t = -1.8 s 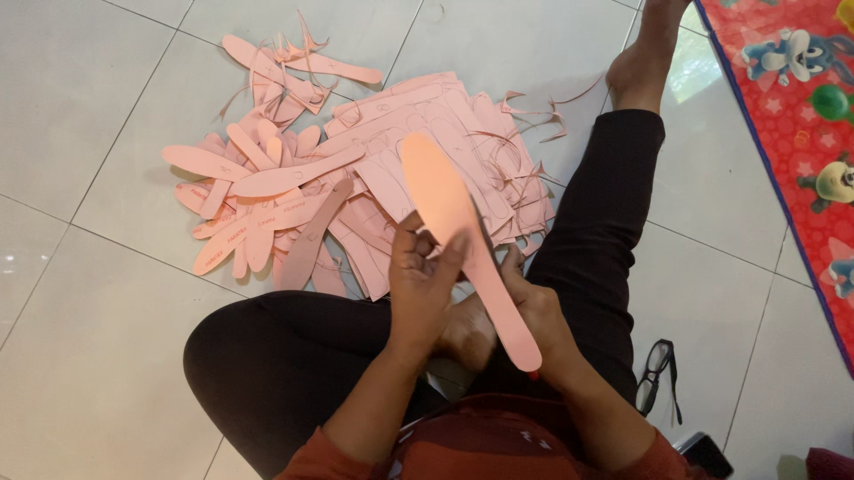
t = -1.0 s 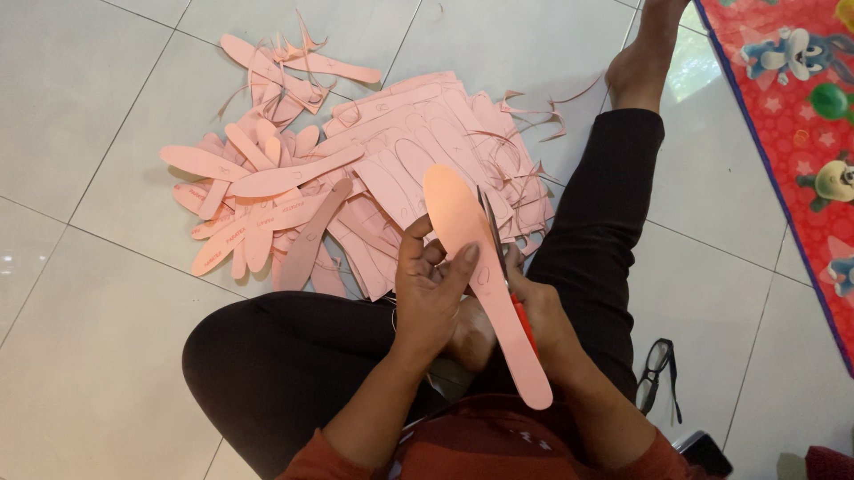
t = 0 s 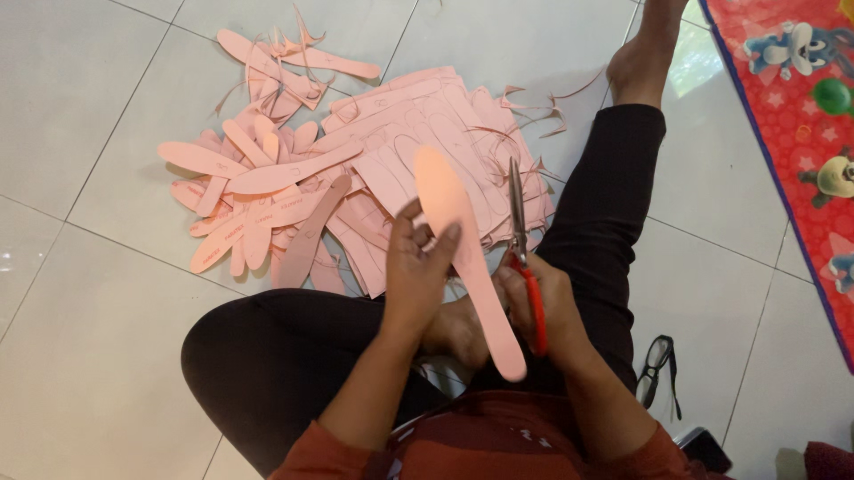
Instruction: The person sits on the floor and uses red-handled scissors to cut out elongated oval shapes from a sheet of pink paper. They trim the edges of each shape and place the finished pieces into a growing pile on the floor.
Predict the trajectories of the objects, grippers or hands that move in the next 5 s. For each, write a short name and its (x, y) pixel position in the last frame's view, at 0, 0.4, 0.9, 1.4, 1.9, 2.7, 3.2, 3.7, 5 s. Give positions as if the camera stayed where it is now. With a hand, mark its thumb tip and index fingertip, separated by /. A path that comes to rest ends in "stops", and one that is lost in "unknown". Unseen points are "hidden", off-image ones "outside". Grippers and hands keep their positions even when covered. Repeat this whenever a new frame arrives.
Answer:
red-handled scissors: (522, 260) (507, 255) (481, 263) (482, 259) (527, 244) (517, 247) (519, 246) (463, 280) (488, 293)
pink insole-shaped cutout: (466, 256) (322, 133) (300, 157) (300, 157) (300, 157) (295, 165) (239, 172) stops
pink sheet with traced outlines: (419, 168) (419, 168) (425, 174) (376, 119) (442, 152) (395, 205) (407, 146) (356, 72) (421, 108)
pile of pink paper cutouts: (256, 203) (256, 203) (256, 203) (256, 203) (256, 203) (251, 205) (232, 223) stops
left hand: (456, 225)/(432, 200) (349, 148)/(304, 146) (419, 192)/(410, 185) (366, 190)/(373, 189) (414, 196)/(419, 190) (349, 200)/(346, 203) (396, 196)/(390, 189) (386, 191)/(376, 172) (425, 217)/(413, 190)
right hand: (505, 271)/(499, 281) (492, 267)/(493, 272) (468, 273)/(483, 279) (464, 263)/(474, 280) (491, 245)/(485, 247) (482, 250)/(482, 253) (489, 243)/(485, 252) (448, 303)/(442, 289) (480, 302)/(478, 310)

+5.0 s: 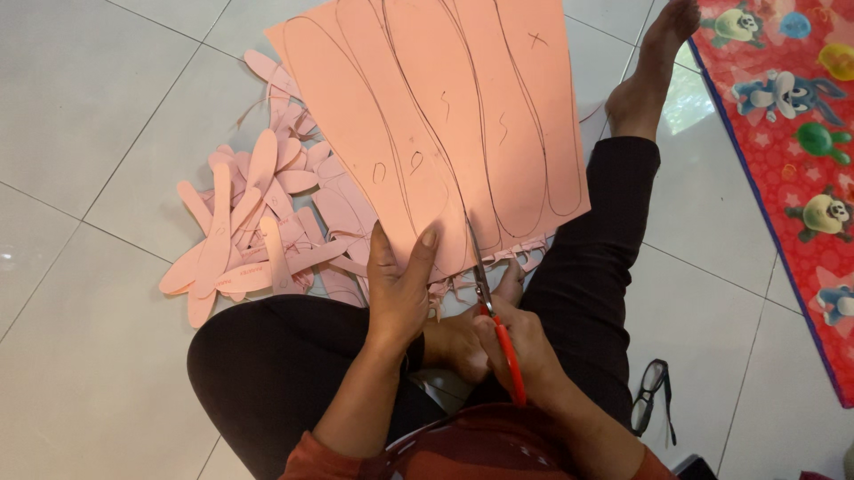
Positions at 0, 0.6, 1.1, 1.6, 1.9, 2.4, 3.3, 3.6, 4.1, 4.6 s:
red-handled scissors: (488, 309) (495, 302) (495, 303) (488, 302) (497, 297) stops
pink sheet with traced outlines: (440, 127) (456, 134) (458, 135) (436, 145) (465, 155) (471, 159) (465, 166) (456, 166) (493, 187) (488, 188)
left hand: (431, 232)/(421, 206) (443, 240)/(432, 210) (444, 240)/(433, 209) (419, 226)/(408, 197) (436, 237)/(427, 208) (442, 239)/(433, 209) (435, 237)/(426, 209) (422, 235)/(420, 213) (446, 251)/(442, 227) (445, 249)/(440, 225)
right hand: (480, 317)/(477, 327) (487, 306)/(479, 326) (487, 306)/(489, 332) (484, 311)/(486, 337) (494, 302)/(486, 332) (498, 302)/(491, 336) (495, 308)/(500, 331) (506, 315)/(476, 327) (499, 305)/(496, 331) (494, 301)/(495, 331)

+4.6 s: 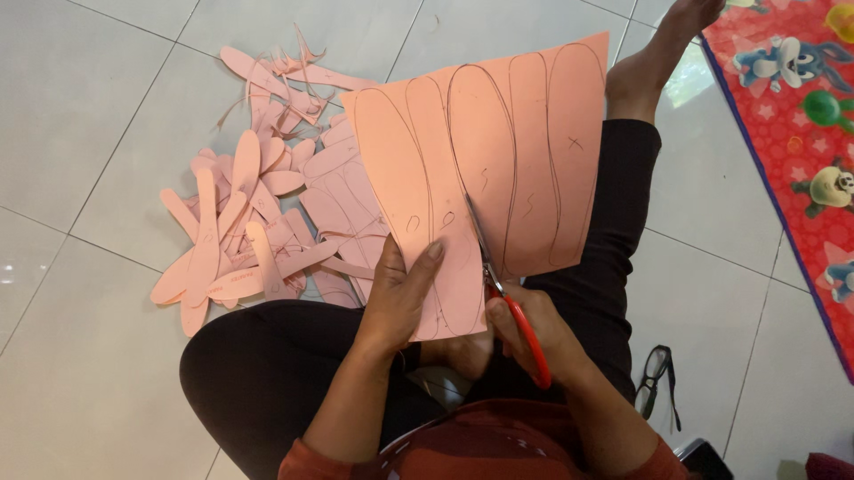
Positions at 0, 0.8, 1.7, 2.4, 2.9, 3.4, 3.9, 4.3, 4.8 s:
pink sheet with traced outlines: (480, 179) (477, 200) (483, 201) (489, 231) (489, 229) (487, 221) (499, 237) stops
left hand: (438, 245)/(433, 219) (433, 241)/(428, 222) (442, 247)/(439, 227) (443, 246)/(449, 236) (444, 245)/(451, 239) (441, 244)/(448, 236) (445, 243)/(449, 233) (446, 243)/(450, 235) (434, 238)/(439, 225)
right hand: (492, 295)/(494, 324) (492, 310)/(479, 316) (486, 300)/(481, 295) (475, 314)/(466, 291) (471, 316)/(470, 293) (475, 313)/(480, 305) (480, 309)/(478, 297) (476, 310)/(472, 295) (475, 313)/(477, 306)

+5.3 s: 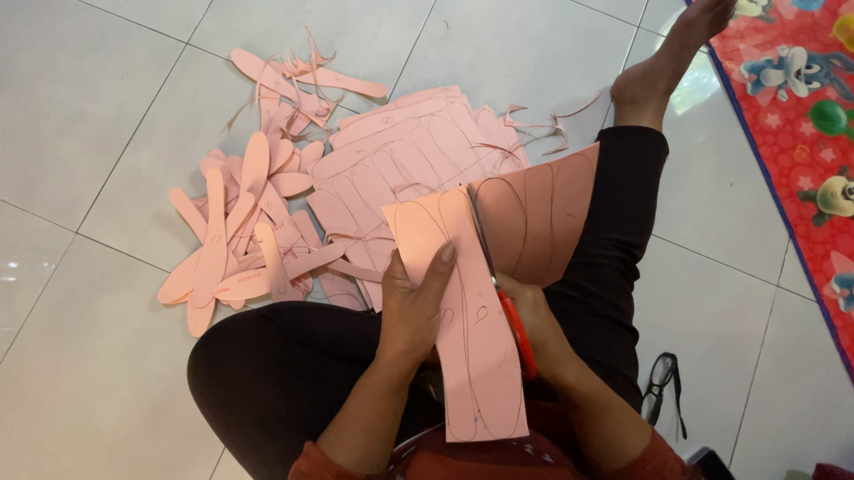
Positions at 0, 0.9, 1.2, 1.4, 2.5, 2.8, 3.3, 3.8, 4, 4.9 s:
red-handled scissors: (496, 284) (481, 257) (488, 253) (486, 263) (500, 279) (500, 281) (500, 282) (504, 282) (505, 285) (517, 260)
pink sheet with traced outlines: (520, 227) (507, 206) (455, 196) stops
pink strip with two traced outlines: hidden (453, 305) (450, 303) (449, 305) (455, 326) (456, 327) (449, 329) (441, 339) (438, 339) (403, 271)
left hand: (448, 248)/(450, 238) (436, 242)/(441, 232) (434, 238)/(438, 227) (439, 242)/(441, 231) (458, 266)/(462, 257) (459, 265)/(465, 256) (454, 269)/(459, 257) (457, 283)/(463, 274) (455, 284)/(461, 276) (463, 275)/(476, 261)
right hand: (477, 300)/(470, 291) (467, 276)/(471, 277) (479, 263)/(460, 278) (486, 271)/(477, 290) (492, 295)/(473, 270) (490, 292)/(475, 280) (487, 296)/(481, 294) (490, 305)/(483, 251) (501, 309)/(482, 260) (518, 272)/(494, 294)

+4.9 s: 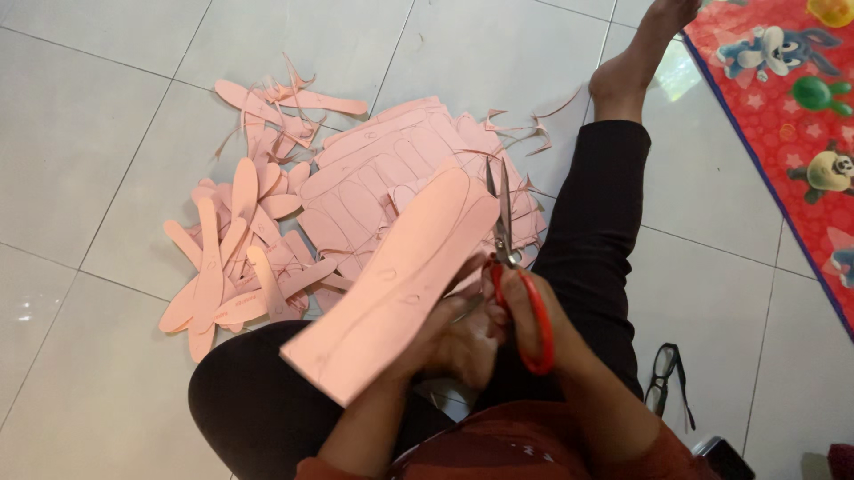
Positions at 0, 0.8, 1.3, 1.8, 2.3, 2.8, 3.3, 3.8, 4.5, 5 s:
red-handled scissors: (508, 263) (495, 284) (493, 298) (484, 302) stops
pink strip with two traced outlines: (398, 283) (363, 292) (348, 275) (330, 254) (337, 246) (333, 217) (347, 179) (374, 153) stops
left hand: (457, 282)/(470, 267) (440, 272)/(453, 262) (423, 267)/(433, 260) (439, 255)/(445, 251) (448, 262)/(454, 261) (440, 262)/(449, 262) (426, 254)/(388, 229) (440, 258)/(403, 221) (436, 258)/(398, 219) (418, 247)/(409, 221)
right hand: (510, 274)/(489, 298) (501, 307)/(475, 309) (495, 316)/(488, 320) (480, 327)/(461, 306) (481, 325)/(466, 293) (487, 327)/(491, 325) (482, 327)/(491, 334) (478, 323)/(479, 328) (481, 320)/(493, 335) (482, 319)/(500, 335)

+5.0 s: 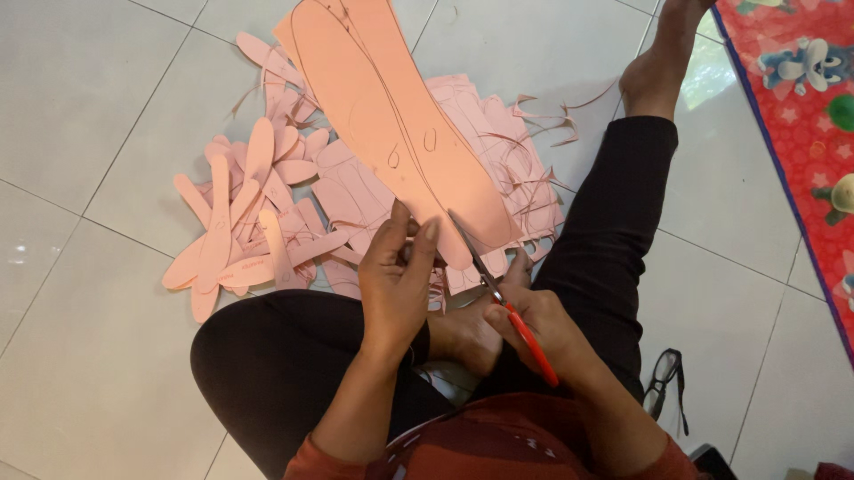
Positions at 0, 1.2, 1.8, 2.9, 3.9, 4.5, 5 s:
pink strip with two traced outlines: (403, 125) (435, 150) (443, 154) (461, 191) (454, 192) (449, 195) (466, 219)
left hand: (434, 227)/(427, 200) (449, 239)/(416, 190) (454, 240)/(423, 194) (458, 248)/(458, 227) (456, 243)/(459, 223) (445, 227)/(415, 186) (464, 244)/(442, 203)
right hand: (489, 307)/(504, 325) (489, 303)/(498, 323) (487, 302)/(498, 323) (483, 322)/(465, 282) (491, 312)/(474, 284) (489, 313)/(482, 297) (489, 307)/(475, 274)

